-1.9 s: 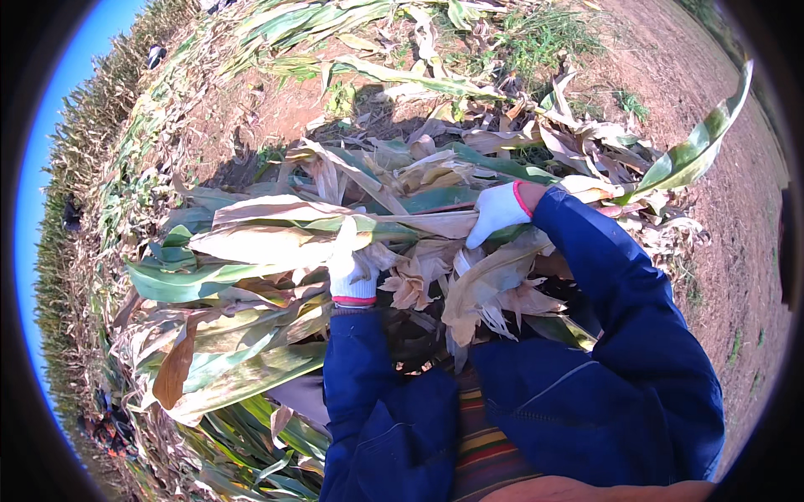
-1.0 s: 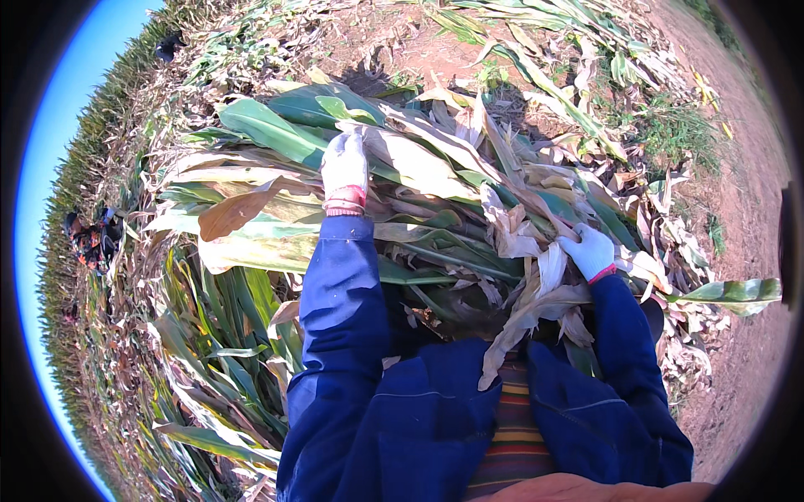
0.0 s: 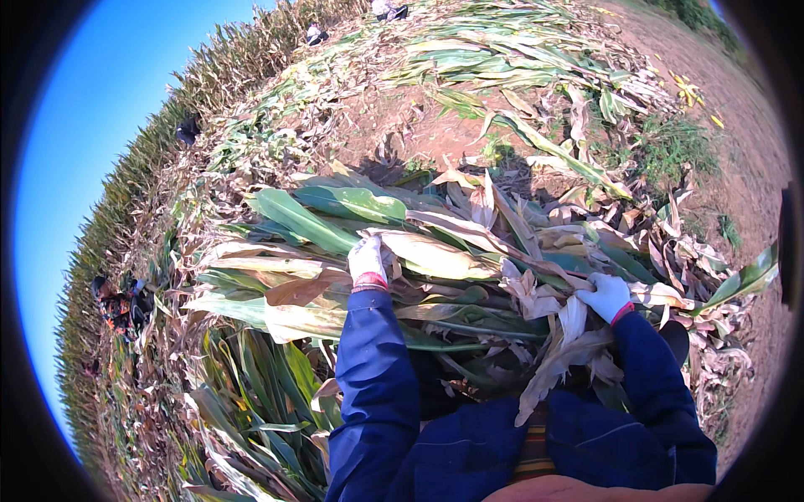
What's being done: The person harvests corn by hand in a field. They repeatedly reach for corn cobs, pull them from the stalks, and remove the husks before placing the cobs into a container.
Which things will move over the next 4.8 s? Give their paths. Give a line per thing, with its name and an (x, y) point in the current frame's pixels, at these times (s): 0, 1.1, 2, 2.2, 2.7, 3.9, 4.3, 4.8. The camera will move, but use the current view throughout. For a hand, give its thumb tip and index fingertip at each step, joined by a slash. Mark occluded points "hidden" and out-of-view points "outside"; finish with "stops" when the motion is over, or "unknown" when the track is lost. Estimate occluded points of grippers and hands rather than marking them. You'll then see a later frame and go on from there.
short yellow corn cob: (433, 255) hidden (445, 267) (458, 264) (462, 269) (521, 258) (530, 264) (531, 267)
corn stalk with dry leaves: (528, 264) (514, 249) (517, 251) (521, 247) (489, 238) (485, 242) (482, 237) (476, 236)
left hand: (374, 233)/(379, 238) (392, 255)/(394, 241) (393, 258)/(392, 246) (401, 257)/(399, 246) (409, 263)/(411, 252) (420, 267)/(422, 253) (414, 265)/(416, 254) (411, 265)/(415, 255)
right hand: (580, 295)/(591, 285) (398, 250)/(407, 244) (567, 235)/(559, 238) (582, 261)/(580, 252) (519, 240)/(524, 211) (548, 225)/(543, 223) (558, 266)/(557, 253) (537, 285)/(546, 272)

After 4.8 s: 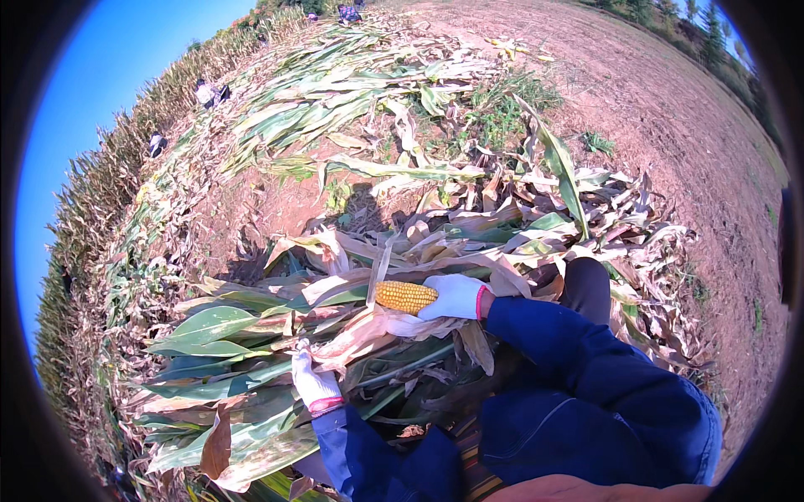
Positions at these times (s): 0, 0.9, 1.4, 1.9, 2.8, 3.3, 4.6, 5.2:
short yellow corn cob: (407, 297) (417, 390) outside hidden hidden hidden hidden hidden
corn stalk with dry leaves: (345, 295) (363, 296) (383, 287) (409, 281) (424, 289) (429, 277) hidden hidden
green leafy corn stalk: (402, 169) (402, 169) (402, 169) (402, 169) (402, 169) (402, 169) (442, 180) (426, 174)
bundle of corn stalks: (383, 364) (383, 364) (383, 364) (383, 364) (425, 323) (432, 315) (387, 340) (398, 346)
left hand: (302, 351)/(301, 340) (309, 341)/(330, 335) (326, 331)/(340, 326) (342, 310)/(351, 299) (385, 290)/(382, 292) (376, 290)/(376, 290) (373, 319)/(366, 315) (376, 320)/(372, 319)
right hand: (421, 311)/(426, 293) (449, 401)/(438, 371) (519, 29)/(529, 34) (465, 275)/(471, 266) (463, 278)/(468, 274) (456, 267)/(460, 270) (501, 184)/(503, 180) (493, 179)/(498, 174)

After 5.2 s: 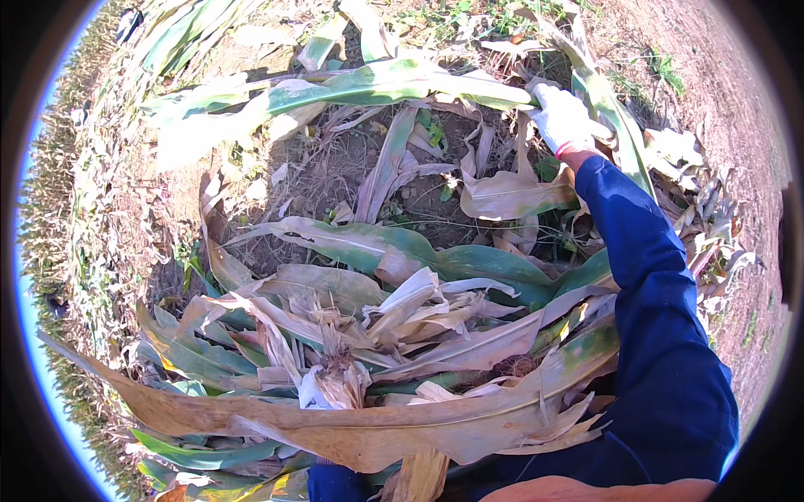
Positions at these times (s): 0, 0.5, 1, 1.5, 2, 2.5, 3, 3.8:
long yellow corn cob: hidden hidden (223, 447) (261, 475) (262, 485) (266, 492) (264, 475) outside
green leafy corn stalk: (389, 83) hidden hidden hidden outside outside outside outside
bundle of corn stalks: (377, 376) (378, 384) outside stops
left hand: (341, 381)/(336, 377) (338, 356)/(339, 353) (295, 414)/(285, 404) (357, 456)/(348, 433) outside (207, 493)/(212, 485) (221, 471)/(220, 461) outside/(227, 497)
right hand: (528, 108)/(539, 99) (455, 253)/(500, 197) (502, 424)/(514, 392) (492, 480)/(509, 444) (329, 493)/(327, 469) (338, 493)/(334, 475) (340, 492)/(328, 475) outside

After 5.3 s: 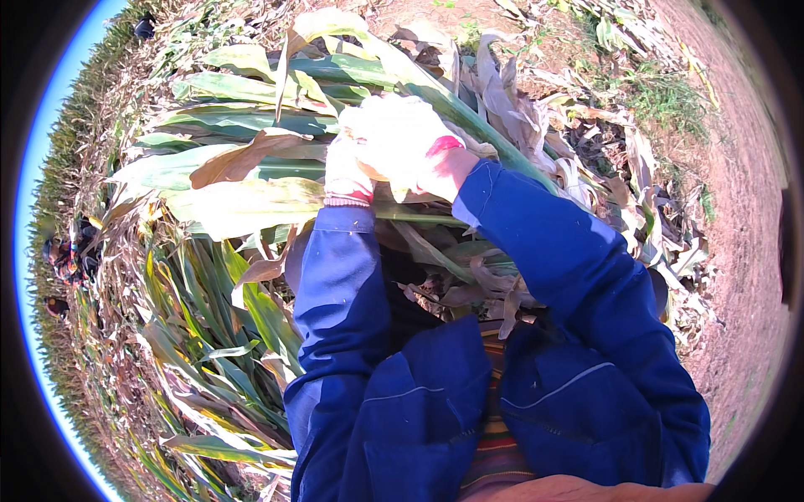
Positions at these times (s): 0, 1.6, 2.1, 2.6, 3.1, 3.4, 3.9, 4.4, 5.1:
long yellow corn cob: (402, 157) (544, 187) (587, 177) (687, 81) hidden hidden hidden hidden hidden
green leafy corn stalk: (484, 132) (476, 132) (536, 160) (512, 185) (502, 184) (521, 178) (542, 178) (546, 183) (534, 147)
bundle of corn stalks: (415, 213) (415, 213) (415, 213) (415, 213) (415, 213) (500, 200) (495, 209) (462, 204) (440, 167)
left hand: (381, 141)/(370, 119) (360, 146)/(357, 133) (403, 128)/(406, 111) (429, 151)/(432, 145) (429, 141)/(427, 138) (435, 135)/(431, 128) (415, 124)/(423, 123) (381, 94)/(391, 88) (449, 146)/(441, 148)
right hand: (355, 142)/(354, 124) (571, 234)/(556, 216) (600, 242)/(592, 215) (692, 118)/(686, 112) (633, 169)/(623, 173) (609, 203)/(600, 210) (526, 253)/(526, 240) (491, 258)/(494, 231) (495, 225)/(502, 199)

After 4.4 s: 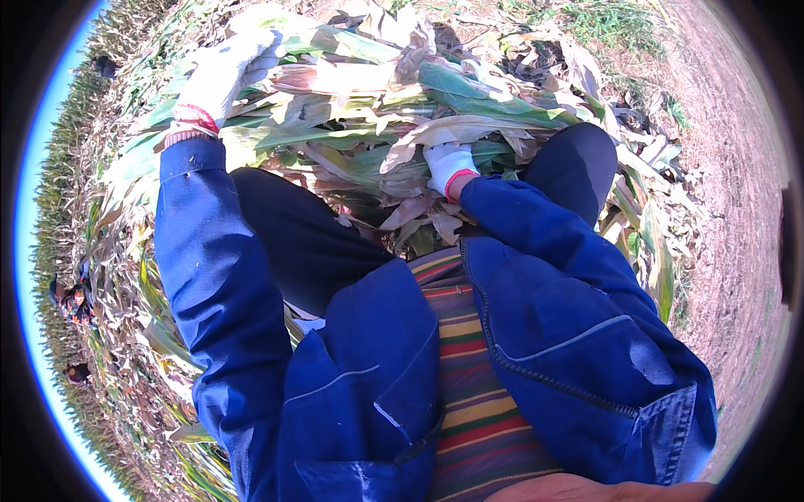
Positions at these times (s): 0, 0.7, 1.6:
bundle of corn stalks: (371, 119) (373, 111) (328, 91)
left hand: (262, 41)/(276, 39) (370, 90)/(367, 95) (351, 83)/(354, 80)
right hand: (433, 180)/(429, 154) (434, 153)/(437, 128) (436, 144)/(440, 121)

